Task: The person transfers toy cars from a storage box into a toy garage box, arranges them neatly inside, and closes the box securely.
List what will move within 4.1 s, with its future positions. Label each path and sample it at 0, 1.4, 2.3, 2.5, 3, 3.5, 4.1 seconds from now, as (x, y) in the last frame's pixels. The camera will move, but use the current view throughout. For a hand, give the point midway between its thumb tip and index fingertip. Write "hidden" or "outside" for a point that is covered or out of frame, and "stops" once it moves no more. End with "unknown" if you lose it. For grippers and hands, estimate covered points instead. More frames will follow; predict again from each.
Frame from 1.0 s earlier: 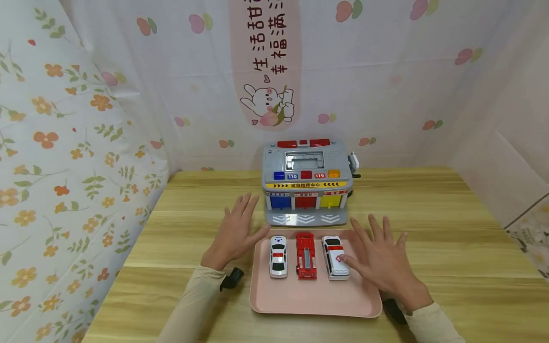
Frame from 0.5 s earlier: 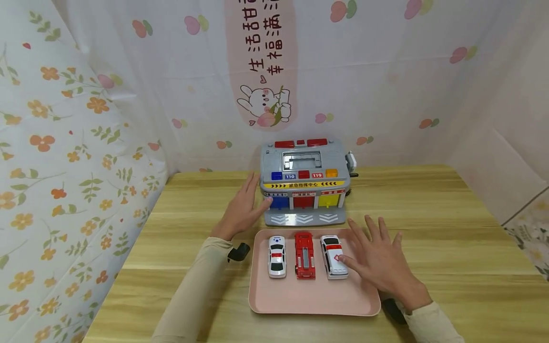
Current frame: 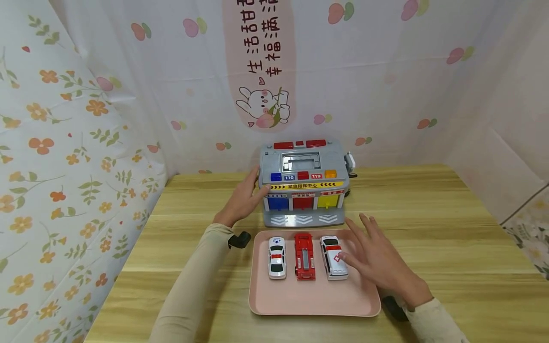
right hand: (346, 237) (344, 200) (336, 178) stops

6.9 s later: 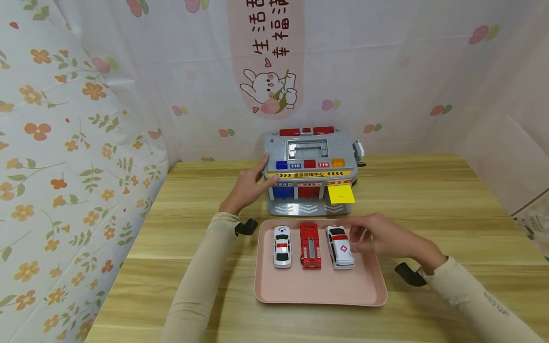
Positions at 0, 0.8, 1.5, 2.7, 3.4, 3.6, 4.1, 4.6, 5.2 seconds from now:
white toy ambulance: (340, 247) (340, 247) (340, 247) (346, 229) (346, 227) (345, 227) (347, 223) (352, 221) (351, 212)
right hand: (346, 239) (342, 256) (342, 258) (348, 242) (347, 234) (347, 233) (350, 225) (357, 219) (358, 207)

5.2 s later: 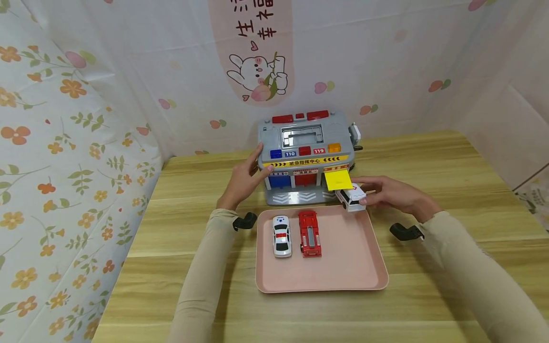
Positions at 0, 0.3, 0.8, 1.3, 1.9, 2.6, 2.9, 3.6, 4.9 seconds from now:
white toy ambulance: (350, 197) (341, 196) (336, 194) hidden hidden hidden hidden hidden hidden
right hand: (356, 192) (346, 191) (340, 188) (348, 184) (348, 180) (348, 191) (351, 187) (357, 176) (338, 190)

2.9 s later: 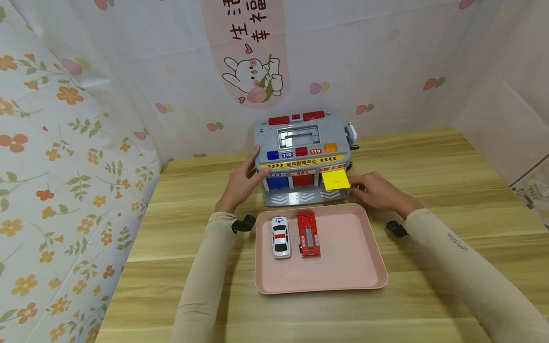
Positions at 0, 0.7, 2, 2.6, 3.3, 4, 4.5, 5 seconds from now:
right hand: (349, 187) (354, 175) (336, 189) (339, 187) (338, 186) (345, 181) (340, 172) (340, 171)

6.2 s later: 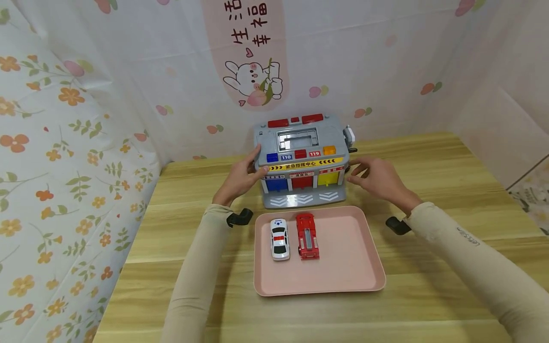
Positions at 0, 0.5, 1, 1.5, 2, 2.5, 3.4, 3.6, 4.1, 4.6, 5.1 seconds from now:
right hand: (352, 172) (334, 156) (304, 150) (307, 152) (309, 152) (309, 153) (305, 158) (302, 171) (305, 223) (308, 235) (309, 242)

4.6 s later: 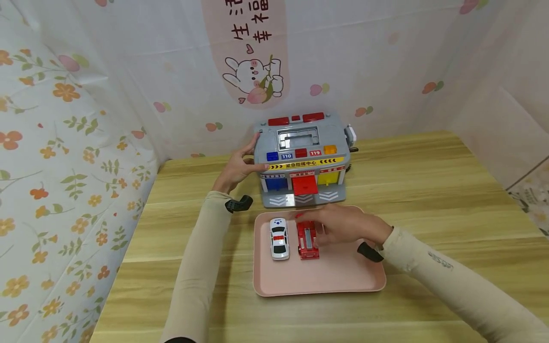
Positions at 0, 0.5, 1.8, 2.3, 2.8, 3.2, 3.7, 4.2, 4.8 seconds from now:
red toy fire truck: (307, 236) (307, 236) (308, 230) (310, 217) (310, 213) (310, 213) (311, 211) (314, 206) (309, 201)
right hand: (308, 234) (309, 242) (309, 239) (312, 226) (313, 220) (311, 217) (316, 210) (316, 199) (314, 194)

